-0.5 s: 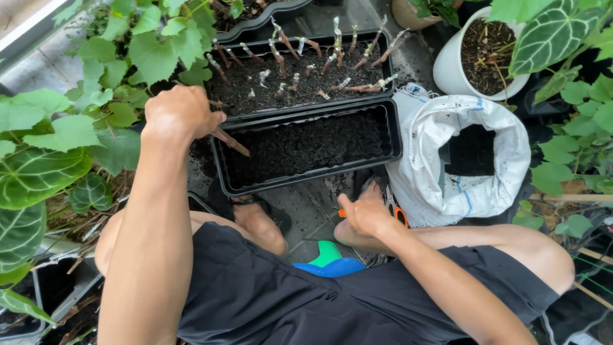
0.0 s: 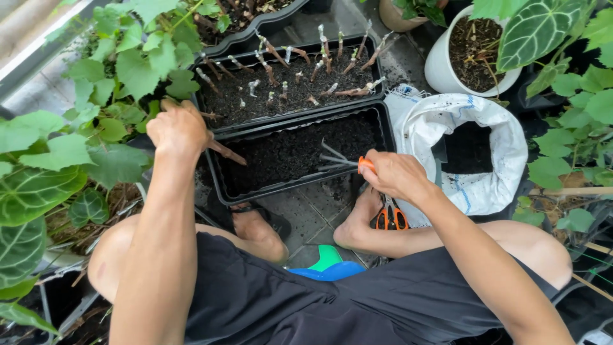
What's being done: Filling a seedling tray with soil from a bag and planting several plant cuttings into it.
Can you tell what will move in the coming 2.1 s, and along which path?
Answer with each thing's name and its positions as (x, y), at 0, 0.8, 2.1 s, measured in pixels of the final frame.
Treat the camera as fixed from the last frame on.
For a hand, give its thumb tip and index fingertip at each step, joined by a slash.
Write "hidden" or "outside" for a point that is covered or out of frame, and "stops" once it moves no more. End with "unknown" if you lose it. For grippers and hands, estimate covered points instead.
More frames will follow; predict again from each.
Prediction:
small hand rake with orange handle: (354, 164) (351, 142) (312, 175)
left hand: (193, 115)/(185, 113) (228, 141)/(230, 145) (240, 150)/(240, 137)
right hand: (364, 171)/(371, 168) (356, 144)/(357, 135) (318, 180)/(319, 168)

